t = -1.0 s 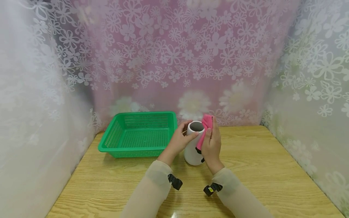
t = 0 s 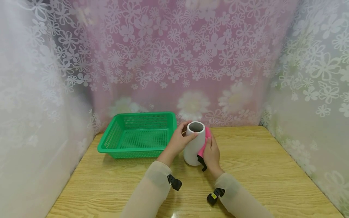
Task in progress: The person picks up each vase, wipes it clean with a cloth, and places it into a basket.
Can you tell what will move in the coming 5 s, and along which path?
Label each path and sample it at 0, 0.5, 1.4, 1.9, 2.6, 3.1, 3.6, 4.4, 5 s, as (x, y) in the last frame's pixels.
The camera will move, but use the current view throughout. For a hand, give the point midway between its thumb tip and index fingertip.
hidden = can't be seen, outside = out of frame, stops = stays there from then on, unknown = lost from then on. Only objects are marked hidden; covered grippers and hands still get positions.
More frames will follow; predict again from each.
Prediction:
pink cloth with black trim: (205, 144) (205, 148) (206, 152) (208, 151) (212, 138) (209, 131) (205, 128) (202, 127) (203, 131)
right hand: (213, 133) (213, 137) (212, 139) (213, 137) (220, 123) (216, 116) (214, 114) (210, 118) (213, 120)

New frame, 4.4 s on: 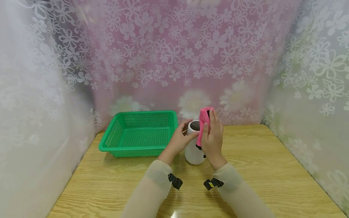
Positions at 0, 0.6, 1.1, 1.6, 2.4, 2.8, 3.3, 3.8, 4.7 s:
pink cloth with black trim: (203, 126) (205, 129) (206, 134) (207, 140) (206, 147) (206, 149) (207, 151) (209, 149) (213, 138)
right hand: (212, 117) (215, 119) (216, 123) (215, 128) (214, 134) (214, 136) (213, 138) (215, 135) (220, 122)

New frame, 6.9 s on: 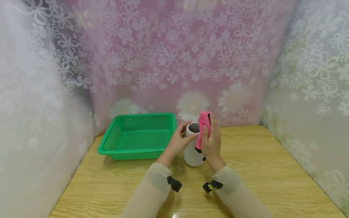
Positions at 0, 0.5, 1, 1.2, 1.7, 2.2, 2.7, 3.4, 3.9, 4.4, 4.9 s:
pink cloth with black trim: (202, 129) (203, 131) (205, 136) (205, 136) (205, 142) (205, 147) (205, 151) (206, 152) (207, 151) (209, 147) (210, 145)
right hand: (211, 119) (213, 121) (214, 124) (214, 126) (213, 130) (213, 135) (212, 138) (211, 137) (212, 137) (216, 134) (216, 130)

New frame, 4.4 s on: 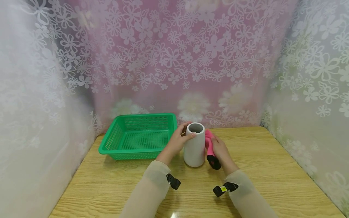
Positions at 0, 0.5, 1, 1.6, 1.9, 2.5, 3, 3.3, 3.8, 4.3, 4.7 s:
pink cloth with black trim: (210, 148) (211, 145) (212, 143) (212, 141) (212, 140) (210, 133) (206, 130) (206, 129) (204, 129) (203, 130) (204, 132)
right hand: (216, 134) (217, 131) (219, 128) (219, 126) (220, 124) (220, 118) (216, 117) (216, 117) (210, 119) (210, 121) (213, 123)

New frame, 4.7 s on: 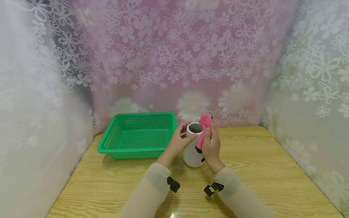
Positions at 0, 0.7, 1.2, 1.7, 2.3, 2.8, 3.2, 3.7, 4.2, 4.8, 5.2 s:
pink cloth with black trim: (203, 132) (204, 138) (205, 143) (205, 148) (205, 152) (206, 154) (207, 154) (210, 150) (213, 142) (213, 133) (210, 129)
right hand: (212, 122) (212, 128) (212, 131) (211, 136) (211, 139) (210, 140) (211, 140) (216, 137) (221, 127) (221, 118) (219, 115)

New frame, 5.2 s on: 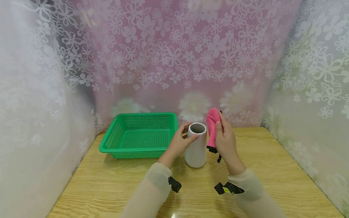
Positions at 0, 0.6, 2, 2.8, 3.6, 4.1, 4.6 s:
pink cloth with black trim: (212, 129) (206, 128) (205, 131) (206, 142) (206, 150) (206, 153) (207, 155)
right hand: (221, 115) (213, 119) (214, 123) (214, 131) (213, 137) (212, 139) (212, 141)

